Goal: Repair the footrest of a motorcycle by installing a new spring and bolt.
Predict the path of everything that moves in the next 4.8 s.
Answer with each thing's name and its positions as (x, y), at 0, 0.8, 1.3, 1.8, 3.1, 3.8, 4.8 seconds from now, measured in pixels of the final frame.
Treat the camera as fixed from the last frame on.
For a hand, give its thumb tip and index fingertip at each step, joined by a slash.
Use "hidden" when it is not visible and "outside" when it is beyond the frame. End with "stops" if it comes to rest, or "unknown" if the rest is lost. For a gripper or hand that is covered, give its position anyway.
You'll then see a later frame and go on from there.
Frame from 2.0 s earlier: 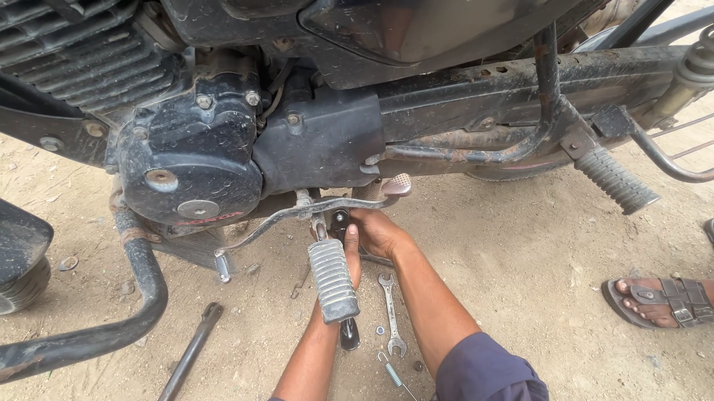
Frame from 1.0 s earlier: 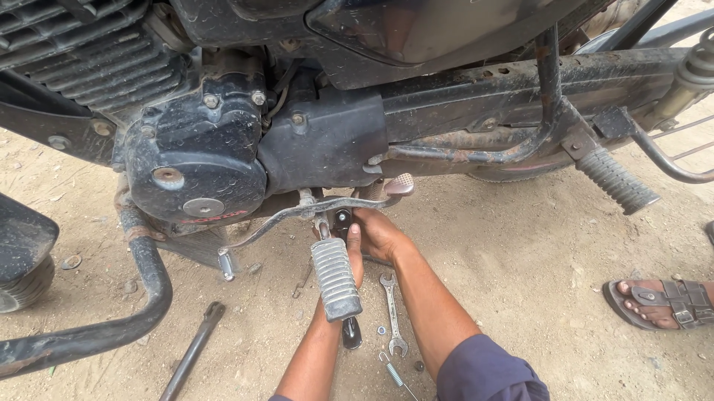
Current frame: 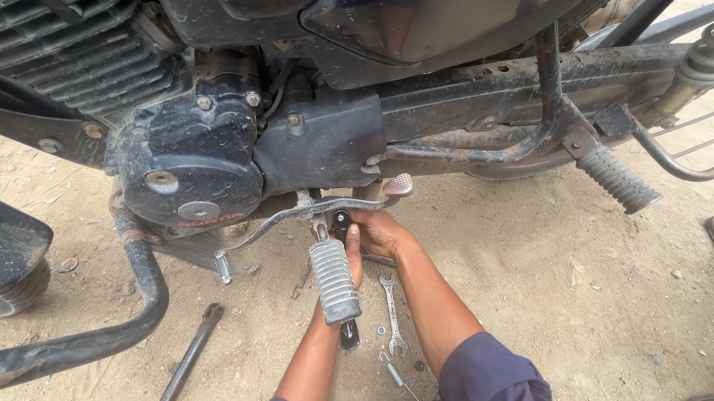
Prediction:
left hand: (354, 227)/(322, 215) (355, 227)/(321, 219) (355, 229)/(319, 224) (356, 231)/(329, 235) (360, 223)/(326, 224) (360, 225)/(328, 226) (360, 226)/(330, 219)

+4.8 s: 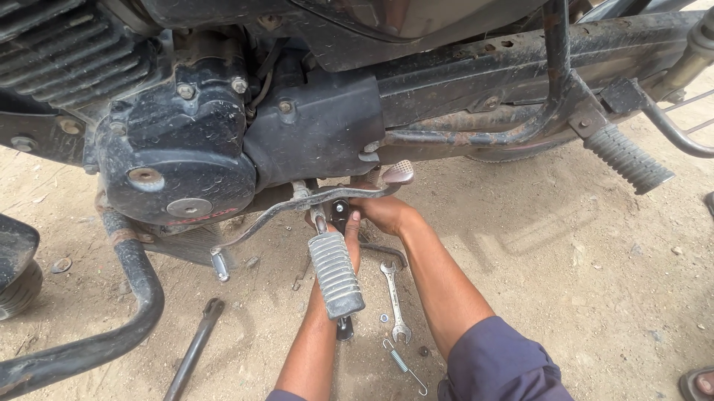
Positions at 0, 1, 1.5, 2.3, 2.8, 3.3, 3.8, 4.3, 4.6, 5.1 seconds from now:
silver open-ended wrench: (395, 303) (395, 303) (395, 303) (395, 303) (401, 305) (397, 304) (377, 284) (399, 266) (413, 254) (424, 226)
black side stand: (344, 324) (346, 312) (346, 311) (348, 323) (335, 310) (334, 314) (333, 313) (336, 320) (336, 322) (336, 290)
left hand: (354, 217)/(323, 211) (341, 202)/(311, 190) (317, 219)/(296, 207) (356, 209)/(336, 195) (356, 229)/(341, 217) (360, 233)/(340, 221) (362, 267)/(356, 247) (357, 288)/(332, 256) (353, 296)/(350, 296) (318, 294)/(313, 305)
right hand: (347, 202)/(340, 199) (354, 190)/(342, 189) (356, 188)/(346, 182) (360, 203)/(348, 190) (382, 288)/(404, 276) (395, 288)/(392, 278) (373, 256)/(371, 253) (349, 229)/(342, 209) (357, 223)/(352, 206) (371, 196)/(364, 189)

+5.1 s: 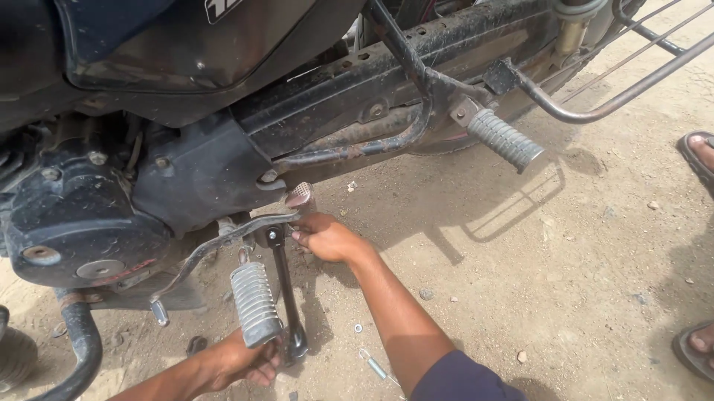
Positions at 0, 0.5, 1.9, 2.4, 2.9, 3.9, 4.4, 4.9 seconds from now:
silver open-ended wrench: (293, 269) (296, 246) hidden hidden hidden hidden hidden hidden
black side stand: (293, 326) (316, 331) (293, 354) (291, 358) (290, 364) (295, 362) (289, 365) (289, 358)
left hand: (273, 335)/(274, 345) (326, 318)/(323, 306) (303, 326)/(300, 321) (306, 336)/(304, 323) (308, 335)/(305, 318) (312, 340)/(308, 327) (309, 335)/(306, 322) (308, 336)/(307, 325)
right hand: (294, 233)/(292, 227) (305, 243)/(297, 234) (297, 240)/(285, 234) (294, 238)/(285, 235) (301, 241)/(297, 241) (294, 243)/(283, 240) (300, 233)/(294, 230) (295, 224)/(297, 228)

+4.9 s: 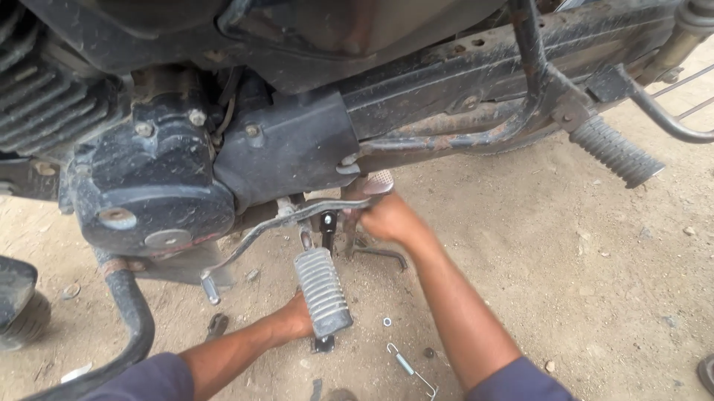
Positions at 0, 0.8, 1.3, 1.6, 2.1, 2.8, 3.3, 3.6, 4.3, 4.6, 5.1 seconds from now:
left hand: (344, 322)/(342, 310) (345, 321)/(341, 303) (347, 324)/(344, 307) (345, 321)/(341, 310) (345, 325)/(342, 314) (348, 316)/(346, 314) (351, 316)/(346, 306) (350, 320)/(345, 307) (347, 315)/(341, 315) (348, 305)/(344, 306) (344, 318)/(341, 300)
right hand: (346, 208)/(345, 212) (343, 227)/(342, 222) (342, 234)/(334, 225) (342, 222)/(343, 212) (341, 237)/(329, 231) (350, 217)/(353, 216) (340, 232)/(328, 222) (342, 229)/(328, 223) (343, 227)/(342, 233) (344, 224)/(341, 233) (349, 231)/(345, 223)

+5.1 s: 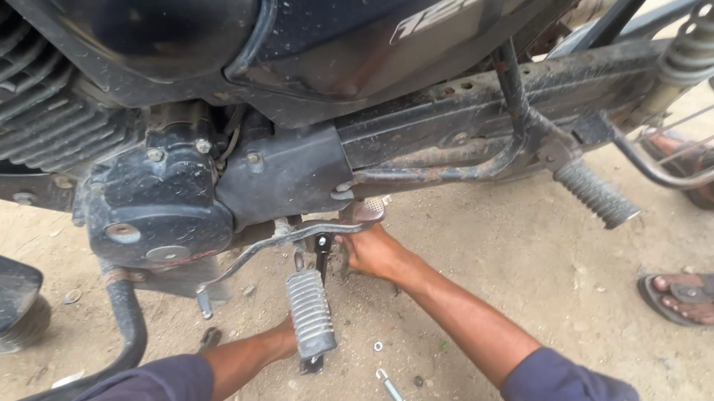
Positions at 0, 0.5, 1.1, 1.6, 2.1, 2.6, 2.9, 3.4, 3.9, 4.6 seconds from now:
silver open-ended wrench: hidden hidden hidden hidden hidden (306, 227) (299, 224) (333, 253) (339, 321) (339, 321)
black side stand: (312, 362) (309, 362) (318, 366) (317, 372) (330, 274) (327, 268) (327, 267) (333, 264) (326, 343) (319, 348)
small silver lock nut: (378, 346) (378, 346) (378, 346) (378, 346) (378, 346) (378, 346) (378, 346) (378, 346) (355, 311) (314, 249)
left hand: (332, 328)/(330, 310) (329, 307)/(331, 316) (325, 334)/(328, 331) (330, 322)/(337, 319) (336, 319)/(338, 322) (336, 311)/(342, 316) (333, 314)/(339, 317) (334, 312)/(341, 311) (326, 322)/(320, 302) (318, 311)/(310, 291)
right hand: (339, 241)/(336, 233) (331, 245)/(319, 244) (327, 256)/(316, 249) (330, 255)/(319, 246) (310, 291)/(325, 250) (337, 300)/(346, 239) (359, 278)/(349, 235) (363, 285)/(374, 279) (385, 348)/(375, 327) (319, 259)/(320, 240)

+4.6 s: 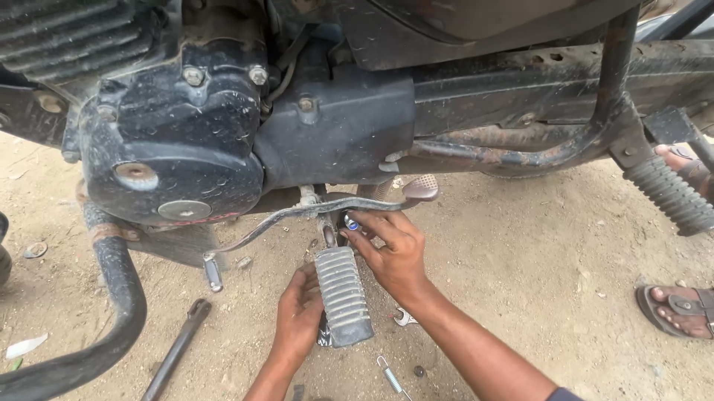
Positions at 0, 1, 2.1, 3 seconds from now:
left hand: (328, 291)/(320, 268) (348, 224)/(353, 223) (338, 238)/(341, 230) (334, 246)/(333, 235)

